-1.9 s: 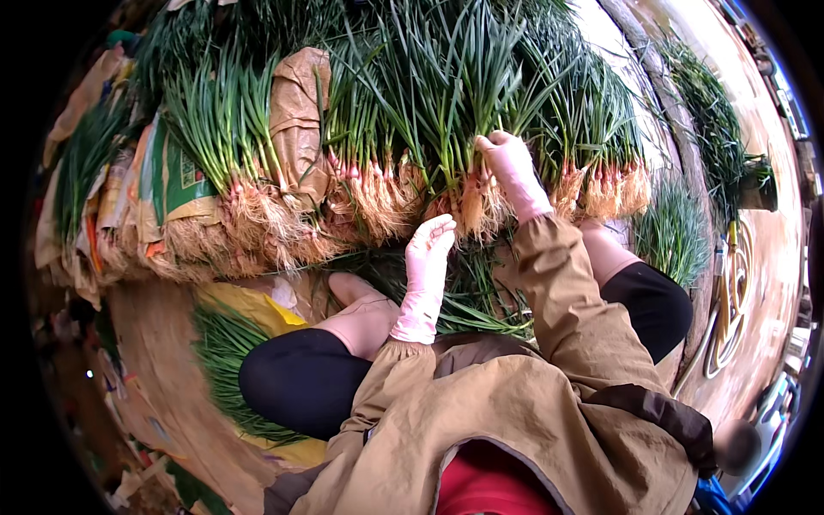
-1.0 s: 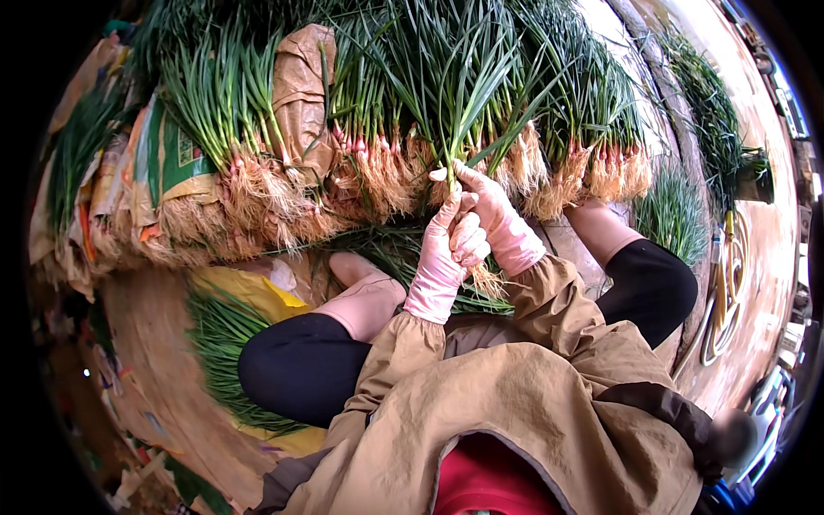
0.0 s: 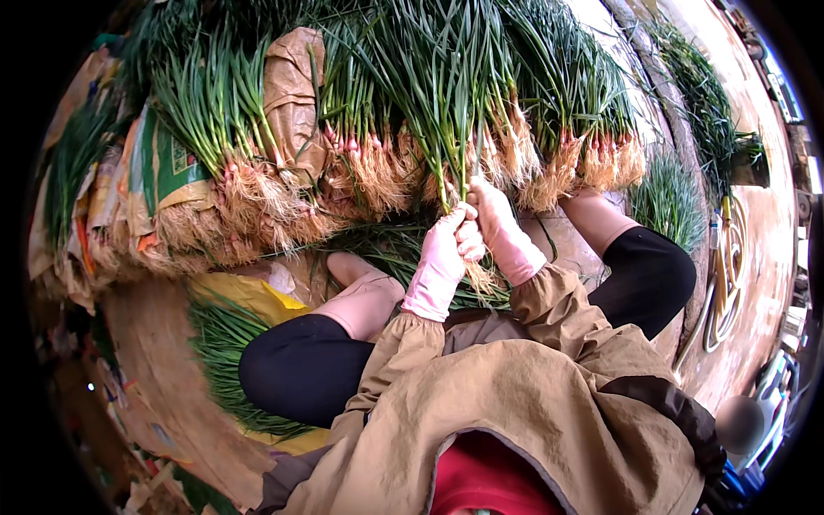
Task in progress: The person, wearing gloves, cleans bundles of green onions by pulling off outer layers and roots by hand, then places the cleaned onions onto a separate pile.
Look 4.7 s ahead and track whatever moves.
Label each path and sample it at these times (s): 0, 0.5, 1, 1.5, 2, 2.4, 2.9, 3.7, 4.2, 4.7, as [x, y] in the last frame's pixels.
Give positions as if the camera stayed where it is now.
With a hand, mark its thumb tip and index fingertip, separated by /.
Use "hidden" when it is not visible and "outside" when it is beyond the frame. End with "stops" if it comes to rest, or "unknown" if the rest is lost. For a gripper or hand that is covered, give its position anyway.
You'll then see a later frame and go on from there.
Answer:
bunch of green onions: [453, 157] [441, 155] [368, 161] [410, 164] [379, 161] [370, 161] [380, 163] [423, 147] [400, 165] [374, 167]
left hand: [457, 202]/[470, 213] [442, 202]/[459, 212] [410, 196]/[418, 185] [430, 206]/[442, 213] [423, 193]/[430, 184] [400, 191]/[411, 186] [430, 197]/[435, 186] [459, 197]/[465, 200] [437, 198]/[442, 204] [422, 199]/[427, 189]
right hand: [471, 174]/[468, 188] [464, 173]/[466, 182] [433, 144]/[442, 142] [437, 193]/[448, 206] [452, 145]/[465, 145] [453, 214]/[464, 220] [477, 112]/[487, 114] [450, 160]/[443, 171] [434, 159]/[427, 170] [447, 163]/[470, 163]

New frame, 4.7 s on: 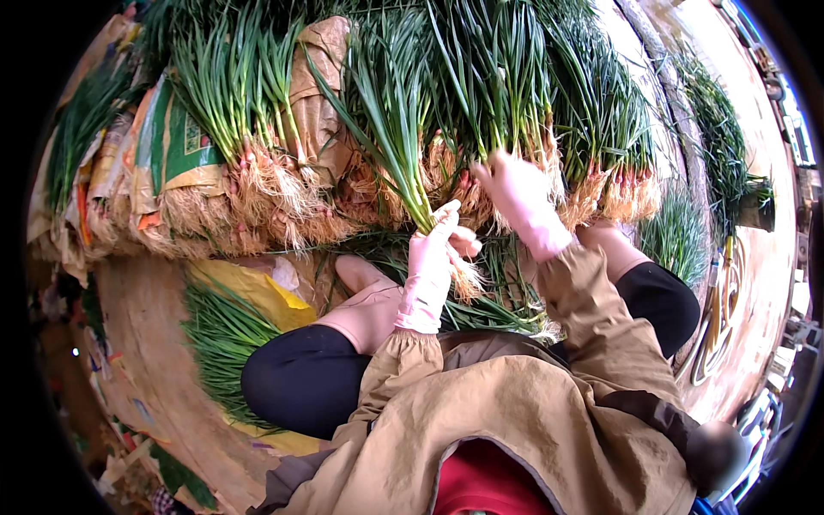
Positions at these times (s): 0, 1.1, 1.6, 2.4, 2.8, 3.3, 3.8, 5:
bunch of green onions: [406, 174] [429, 160] [414, 173] [439, 178] [445, 179] [443, 183] [453, 179] [438, 167]
left hand: [451, 214]/[456, 204] [465, 219]/[479, 221] [462, 219]/[460, 204] [478, 219]/[481, 218] [486, 227]/[487, 217] [487, 235]/[484, 230] [483, 235]/[487, 229] [480, 224]/[483, 206]
right hand: [476, 178]/[498, 182] [471, 225]/[475, 229] [508, 156]/[501, 165] [520, 200]/[511, 207] [481, 175]/[475, 182] [488, 176]/[493, 177] [508, 296]/[508, 283] [548, 135]/[554, 140]

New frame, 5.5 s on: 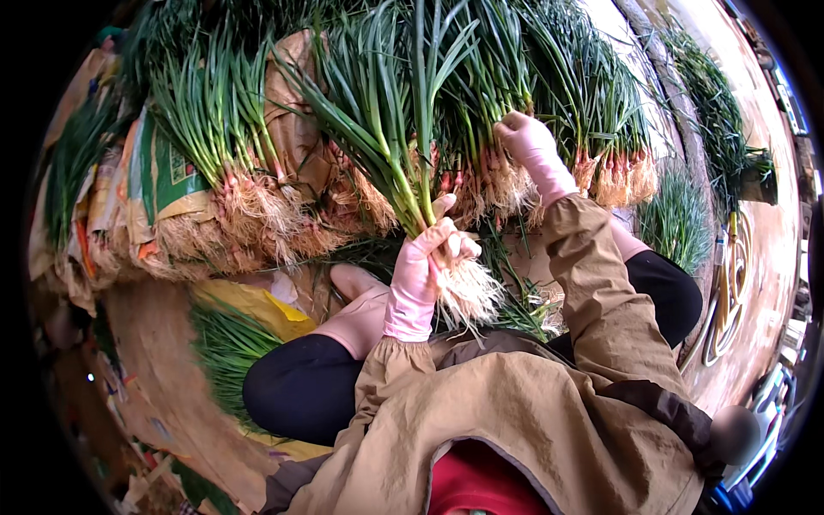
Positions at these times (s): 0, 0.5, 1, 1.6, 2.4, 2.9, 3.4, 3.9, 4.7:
bunch of green onions: [400, 178] [415, 185] [417, 184] [391, 180] [410, 185] [398, 182] [413, 185] [429, 186] [421, 191]
left hand: [441, 225]/[454, 200] [456, 227]/[463, 222] [444, 229]/[459, 223] [438, 233]/[441, 207] [453, 229]/[468, 229] [440, 231]/[450, 211] [467, 229]/[463, 225] [482, 236]/[481, 235] [463, 241]/[473, 239]
right hand: [496, 126]/[502, 131] [452, 186]/[455, 195] [483, 252]/[473, 239] [480, 134]/[495, 139] [444, 202]/[446, 212] [504, 173]/[518, 177] [473, 182]/[468, 188] [463, 157]/[455, 166] [504, 232]/[519, 205]

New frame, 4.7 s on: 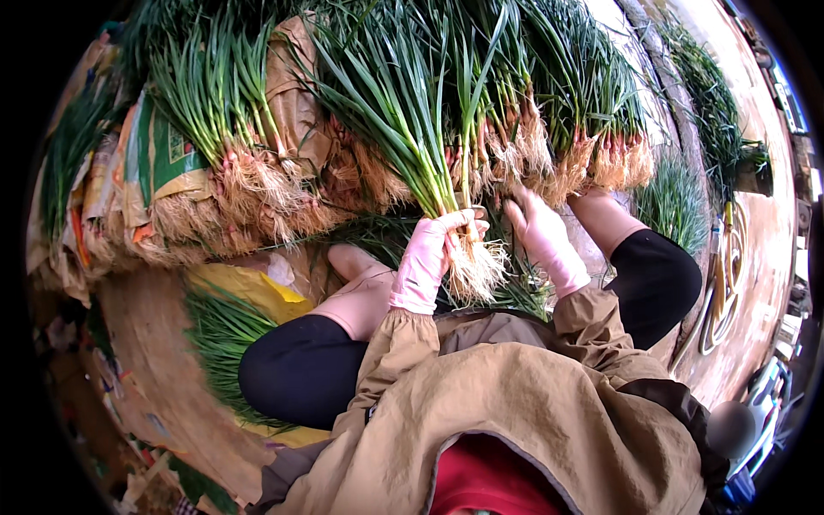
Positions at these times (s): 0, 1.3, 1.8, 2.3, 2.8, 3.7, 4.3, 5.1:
bunch of green onions: [424, 165] [409, 160] [424, 152] [426, 131] [437, 139] [401, 158] [413, 162] [416, 163]
left hand: [466, 215]/[475, 214] [466, 203]/[462, 202] [479, 207]/[483, 204] [483, 206]/[491, 197] [489, 200]/[496, 202] [453, 201]/[452, 190] [460, 201]/[459, 198] [467, 201]/[466, 199]
right hand: [505, 209]/[519, 183] [458, 171]/[470, 166] [515, 237]/[525, 228] [497, 142]/[478, 143] [490, 135]/[497, 145] [487, 130]/[504, 136] [466, 151]/[465, 162] [483, 139]/[464, 150]

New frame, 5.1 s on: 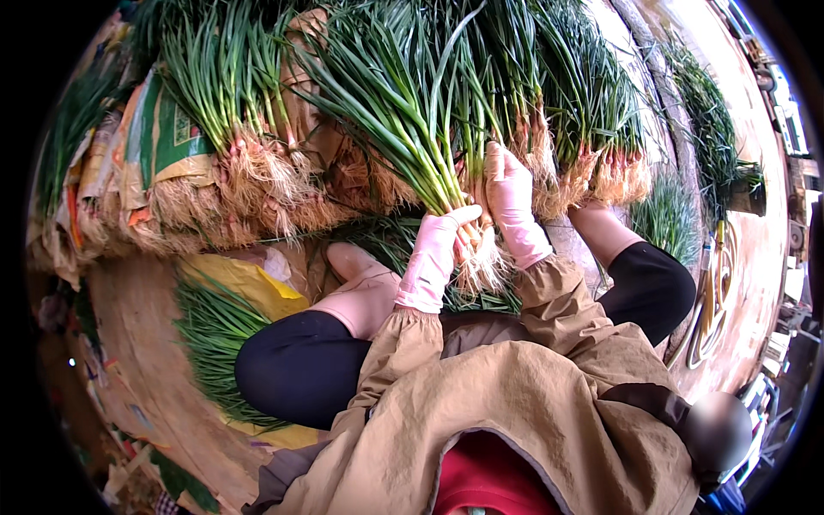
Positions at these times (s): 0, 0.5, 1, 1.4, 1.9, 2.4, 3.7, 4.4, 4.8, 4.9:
bunch of green onions: [426, 165] [426, 161] [422, 163] [430, 169] [428, 164] [416, 167] [392, 165] [416, 167] [423, 160] [415, 163]
left hand: [474, 206]/[472, 204] [467, 207]/[464, 203] [456, 214]/[467, 207] [467, 220]/[468, 219] [465, 207]/[466, 202] [458, 219]/[458, 213] [433, 214]/[437, 211] [450, 214]/[459, 213] [450, 219]/[464, 204] [448, 220]/[461, 201]
right hand: [494, 146]/[474, 156] [518, 150]/[502, 162] [492, 179]/[481, 193] [466, 160]/[469, 168] [495, 160]/[491, 163] [487, 168]/[474, 172] [521, 216]/[526, 217] [487, 180]/[491, 190] [473, 139]/[459, 138] [489, 132]/[474, 140]

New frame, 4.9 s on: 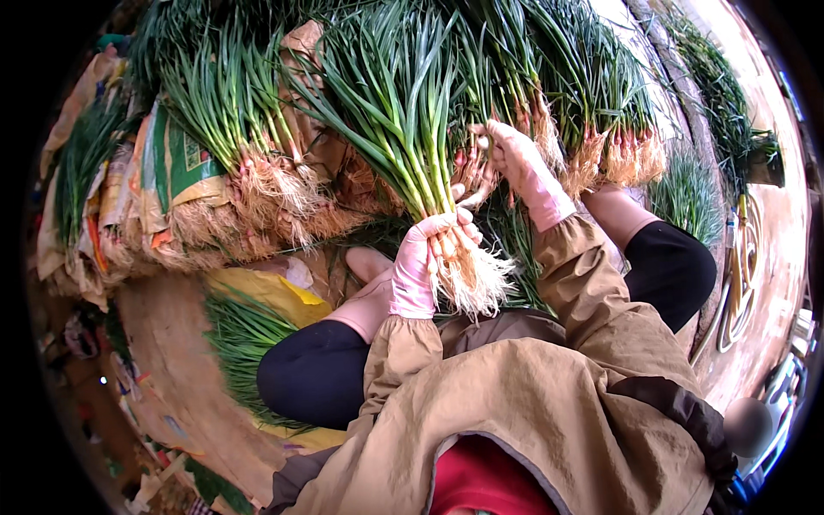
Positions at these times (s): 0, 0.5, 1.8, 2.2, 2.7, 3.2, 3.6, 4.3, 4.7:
bunch of green onions: [416, 165] [427, 163] [406, 157] [428, 164] [431, 164] [422, 149] [427, 166] [429, 163] [421, 158]
left hand: [453, 218]/[465, 197] [466, 214]/[474, 209] [464, 203]/[464, 195] [472, 213]/[485, 206] [472, 211]/[480, 201] [462, 203]/[466, 194] [470, 208]/[476, 198] [478, 203]/[475, 193] [460, 208]/[466, 187]
right hand: [490, 125]/[476, 134] [491, 182]/[494, 188] [490, 146]/[489, 147] [472, 153]/[467, 155] [484, 196]/[485, 202] [490, 121]/[507, 124] [472, 168]/[458, 165] [477, 175]/[480, 173] [522, 237]/[526, 233]

